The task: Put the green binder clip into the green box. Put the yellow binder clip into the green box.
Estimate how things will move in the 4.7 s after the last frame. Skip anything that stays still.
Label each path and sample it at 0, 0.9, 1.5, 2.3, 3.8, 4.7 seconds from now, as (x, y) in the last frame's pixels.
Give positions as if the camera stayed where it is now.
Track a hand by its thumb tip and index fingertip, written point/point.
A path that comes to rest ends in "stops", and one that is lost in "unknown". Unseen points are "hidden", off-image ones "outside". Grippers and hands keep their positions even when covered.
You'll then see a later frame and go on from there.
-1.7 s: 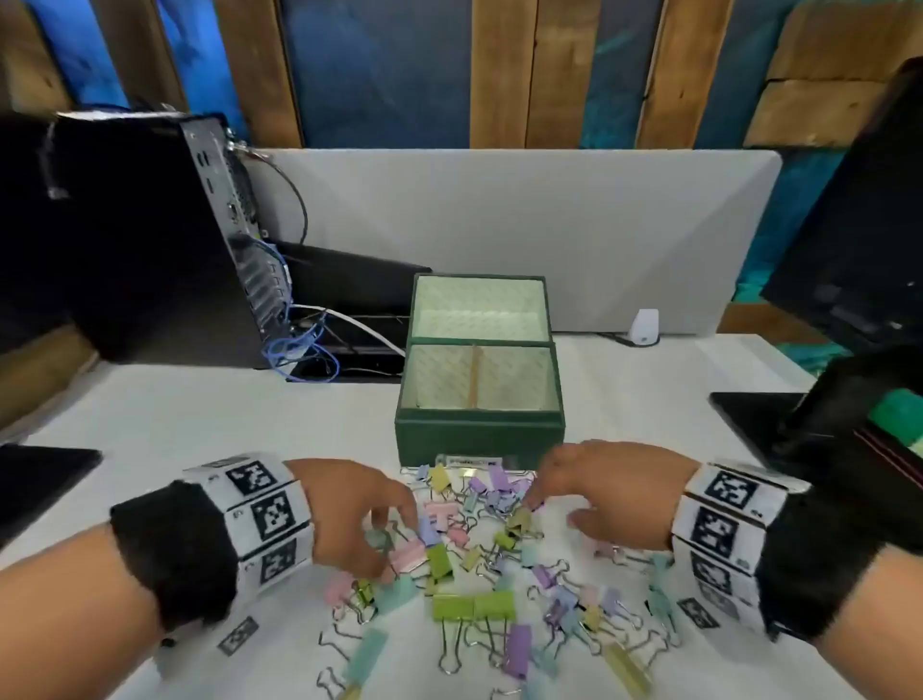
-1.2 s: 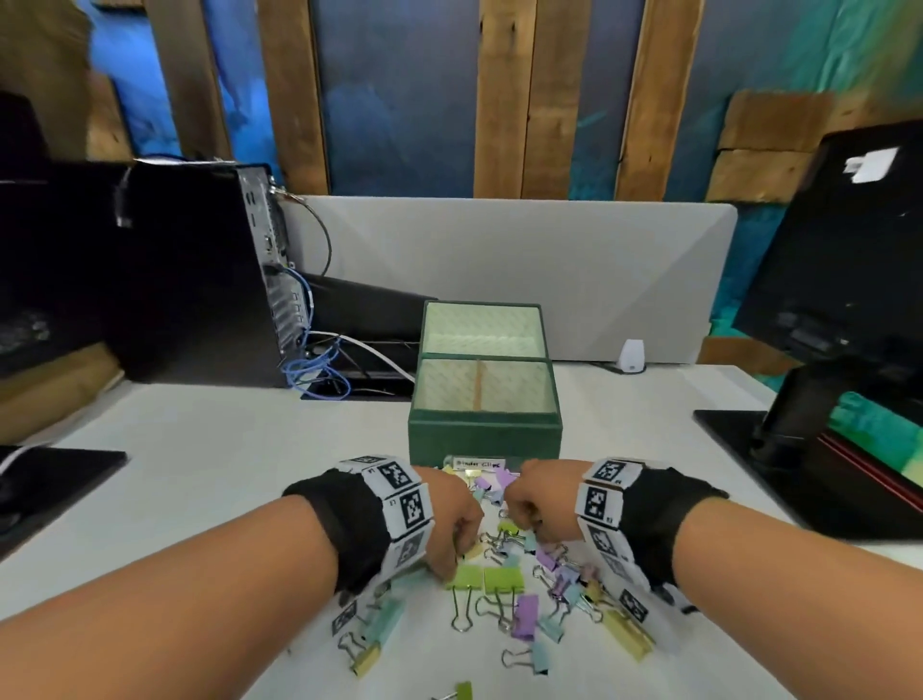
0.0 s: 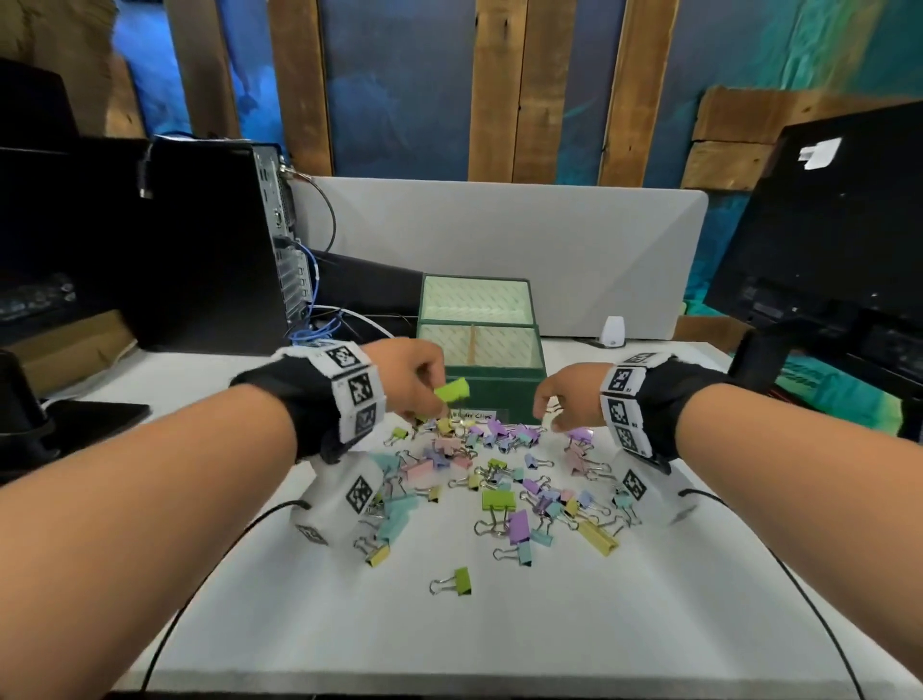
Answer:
large green binder clip: (453, 390) (416, 289) (431, 300) hidden hidden hidden
left hand: (452, 412)/(443, 393) (422, 315)/(427, 322) (444, 322)/(431, 314) (405, 436)/(412, 409) (421, 440)/(432, 438) (463, 448)/(487, 452)
right hand: (550, 426)/(535, 414) (519, 372)/(523, 368) (486, 340)/(461, 327) (487, 443)/(456, 419) (489, 464)/(474, 451) (514, 441)/(515, 425)

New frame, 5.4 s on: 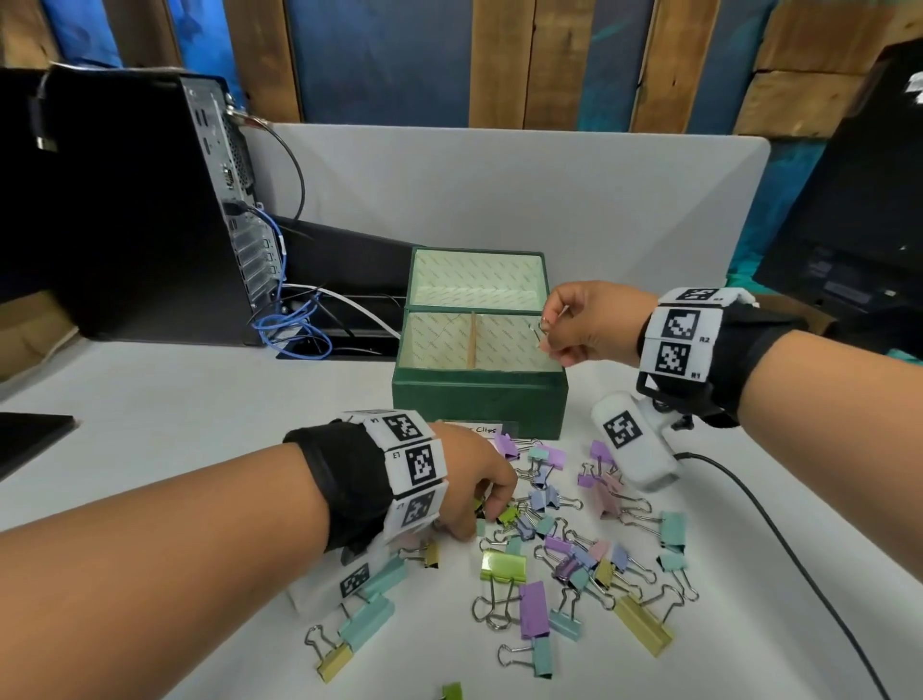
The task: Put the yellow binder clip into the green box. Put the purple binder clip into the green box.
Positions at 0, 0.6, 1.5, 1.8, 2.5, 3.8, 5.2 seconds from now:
purple binder clip: (601, 452) (601, 452) (601, 452) (614, 452) (631, 435) hidden hidden
small purple binder clip: (586, 479) (586, 479) (586, 479) (586, 479) (586, 479) (586, 479) (601, 498)
left hand: (478, 529)/(494, 512) (489, 394)/(494, 371) (525, 452)/(542, 430) (505, 472)/(536, 444) (501, 467)/(526, 447) (465, 346)/(461, 330) (539, 499)/(567, 482)
right hand: (541, 350)/(548, 329) (560, 374)/(544, 369) (598, 457)/(558, 434) (623, 473)/(579, 448) (627, 443)/(612, 435) (603, 420)/(577, 419) (610, 494)/(585, 482)

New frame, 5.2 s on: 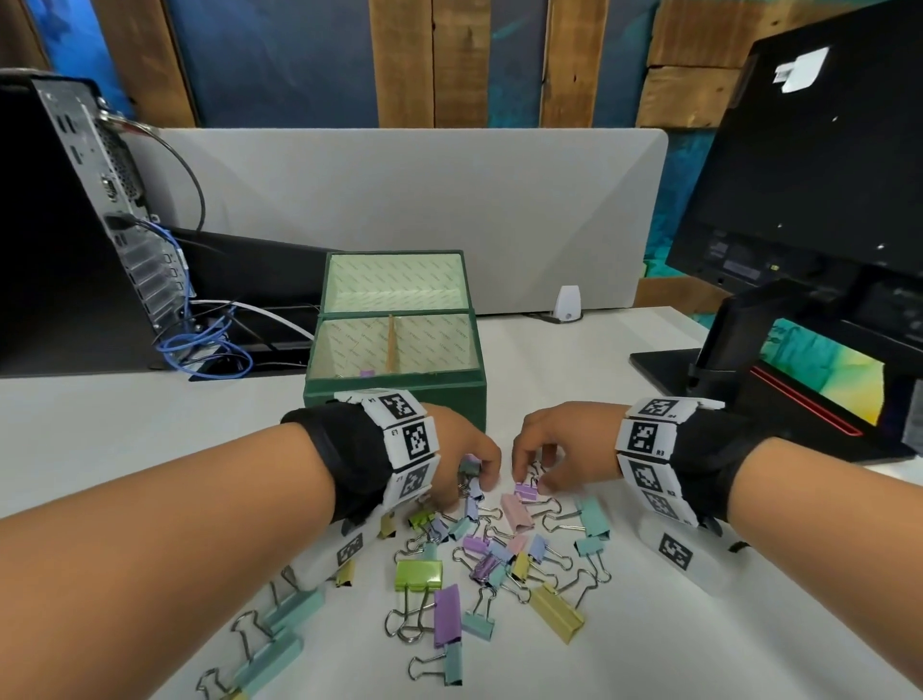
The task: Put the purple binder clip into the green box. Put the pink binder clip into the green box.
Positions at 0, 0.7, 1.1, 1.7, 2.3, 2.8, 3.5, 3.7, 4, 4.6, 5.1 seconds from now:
small purple binder clip: (526, 491) (536, 481) (538, 481) (527, 402) hidden hidden hidden hidden hidden hidden hidden
purple binder clip: (466, 459) (466, 459) (466, 459) (466, 459) (466, 459) (466, 459) (466, 459) (473, 463) (458, 472) (431, 452) (408, 436)
pink binder clip: (515, 511) (515, 511) (515, 511) (515, 511) (515, 511) (515, 511) (515, 511) (517, 506) (521, 495) (586, 489) hidden
teal binder clip: (593, 517) (593, 517) (593, 517) (593, 517) (593, 517) (593, 517) (593, 517) (593, 517) (593, 517) (593, 517) (578, 497)
small blue binder clip: (473, 488) (456, 480) (445, 474) (393, 329) (406, 320) hidden hidden hidden hidden hidden hidden
left hand: (462, 500)/(493, 479) (458, 488)/(460, 469) (446, 479)/(451, 469) (400, 331)/(396, 318) (414, 320)/(407, 312) (439, 343)/(441, 336) (456, 467)/(498, 454) (456, 480)/(493, 457) (445, 484)/(472, 460) (449, 434)/(460, 453) (423, 421)/(436, 436)
right hand: (532, 486)/(509, 477) (544, 473)/(529, 472) (550, 472)/(535, 473) (539, 405)/(536, 398) (465, 335)/(457, 326) (549, 466)/(527, 457) (515, 531)/(480, 498) (521, 525)/(494, 490) (526, 514)/(504, 478) (588, 491)/(558, 494) (583, 513)/(551, 500)

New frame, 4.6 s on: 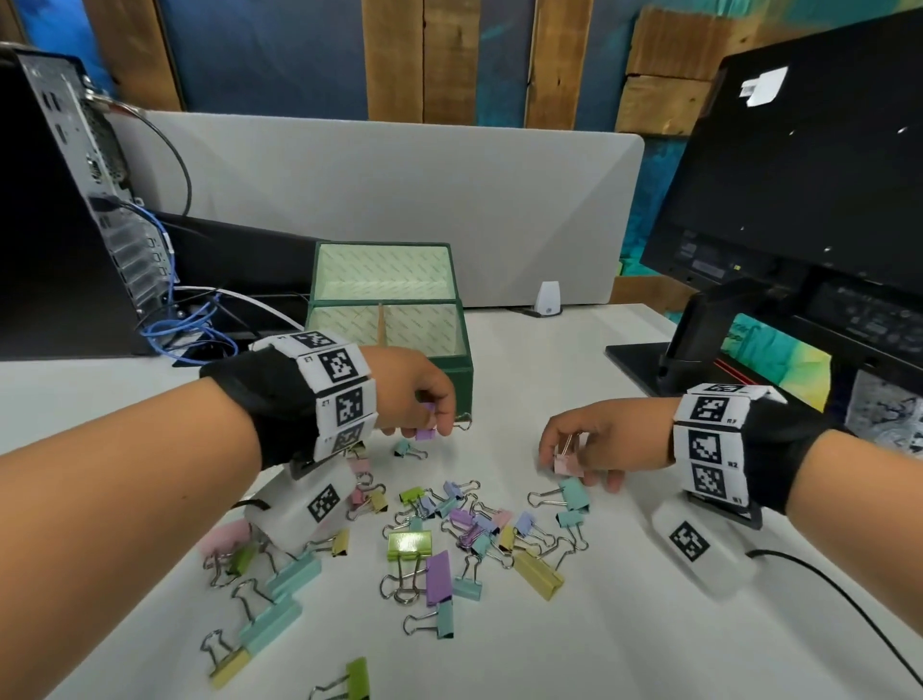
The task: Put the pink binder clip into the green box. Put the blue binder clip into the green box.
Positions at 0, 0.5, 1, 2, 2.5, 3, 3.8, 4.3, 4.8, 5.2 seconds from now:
purple binder clip: (425, 427) (403, 414) (350, 392) (354, 358) stops
teal binder clip: (574, 494) (557, 475) (526, 441) hidden hidden hidden hidden hidden hidden hidden
large pink binder clip: (225, 538) (225, 538) (225, 538) (225, 538) (225, 538) (259, 514) hidden hidden hidden hidden
left hand: (439, 415)/(450, 432) (415, 403)/(427, 416) (355, 387)/(374, 394) (329, 332)/(344, 300) (273, 488)/(284, 451) (267, 582)/(304, 498) (404, 515)/(421, 459) (411, 524)/(441, 487) (395, 524)/(424, 497) (392, 508)/(404, 499)
right hand: (568, 467)/(540, 470) (562, 488)/(533, 477) (522, 458)/(515, 436) (425, 335)/(405, 330) (508, 481)/(487, 460) (519, 543)/(474, 490) (446, 507)/(406, 460) (449, 488)/(425, 462) (457, 487)/(450, 472) (451, 486)/(446, 468)

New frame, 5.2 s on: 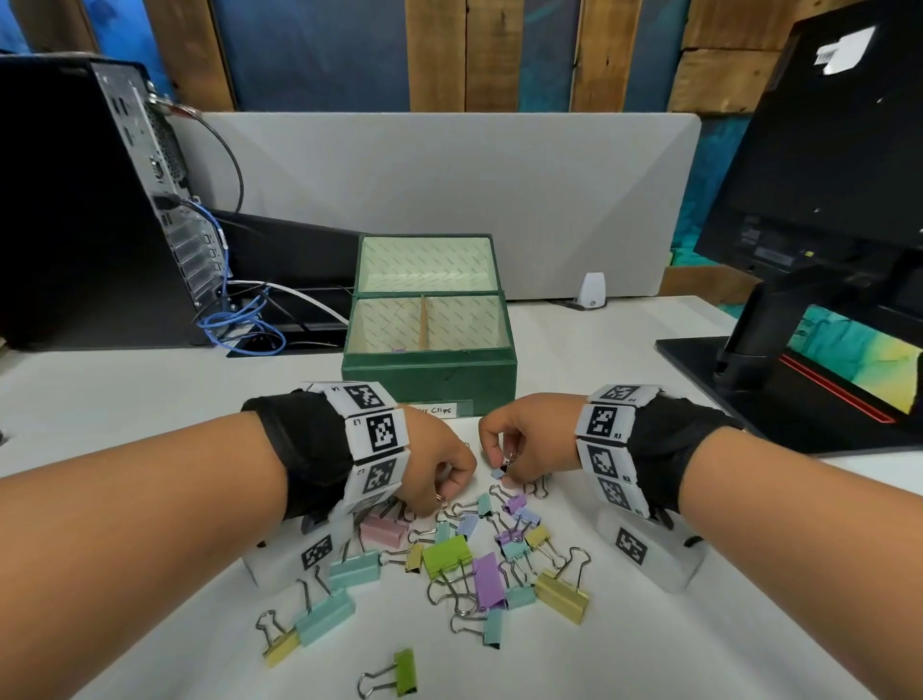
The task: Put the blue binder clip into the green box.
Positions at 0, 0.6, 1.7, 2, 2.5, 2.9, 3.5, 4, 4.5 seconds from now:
small blue binder clip: hidden hidden (525, 465) (525, 465) (525, 465) (538, 464) (542, 473) stops
small pink binder clip: hidden hidden (434, 475) (434, 475) hidden hidden hidden hidden (459, 480)
left hand: (436, 501)/(448, 491) (429, 487)/(441, 481) (451, 304)/(454, 288) (483, 316)/(487, 297) (438, 485)/(487, 444) (439, 488)/(477, 454) (446, 484)/(466, 477) (451, 490)/(469, 476) (444, 480)/(459, 469)
right hand: (495, 480)/(490, 463) (510, 452)/(496, 449) (509, 347)/(494, 352) (535, 430)/(504, 427) (541, 495)/(498, 468) (540, 491)/(511, 469) (545, 489)/(513, 481) (550, 488)/(531, 479) (546, 483)/(526, 471)

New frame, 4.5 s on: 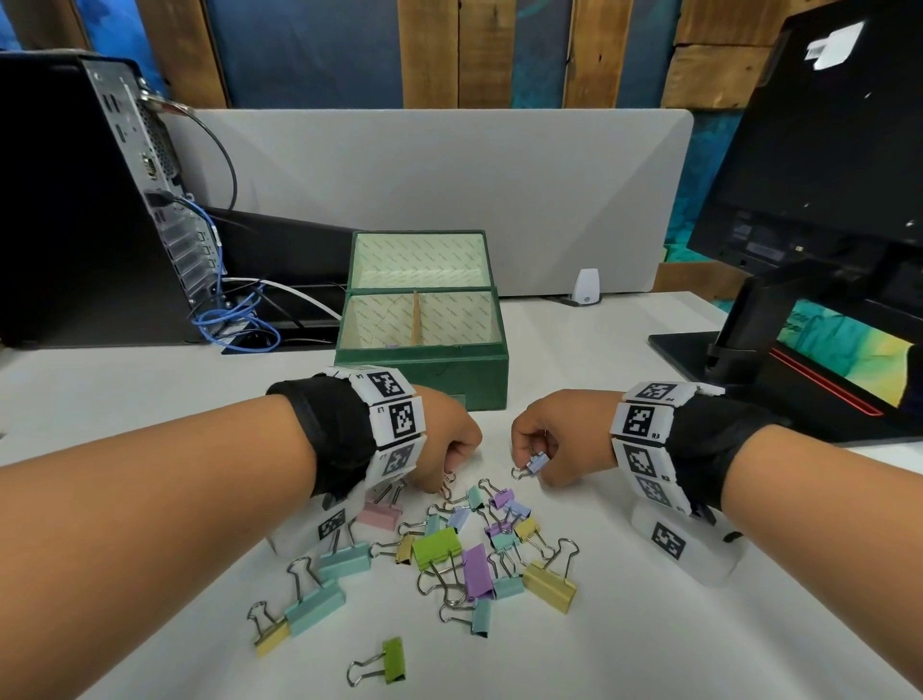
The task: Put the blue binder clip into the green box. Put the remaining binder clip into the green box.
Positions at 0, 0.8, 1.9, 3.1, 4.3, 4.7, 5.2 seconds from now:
small blue binder clip: (537, 462) (535, 435) hidden hidden hidden hidden hidden
small purple binder clip: hidden hidden (501, 499) (483, 470) (504, 468) (498, 492) (478, 487)
left hand: (435, 473)/(449, 462) (474, 313)/(471, 289) (360, 458)/(373, 421) (369, 467)/(373, 444) (350, 473)/(381, 454) (328, 483)/(365, 456) (328, 463)/(355, 457)
right hand: (536, 476)/(516, 464) (534, 444)/(514, 437) (502, 511)/(459, 479) (474, 493)/(443, 473) (501, 490)/(490, 481) (503, 501)/(475, 482) (491, 471)/(479, 473)

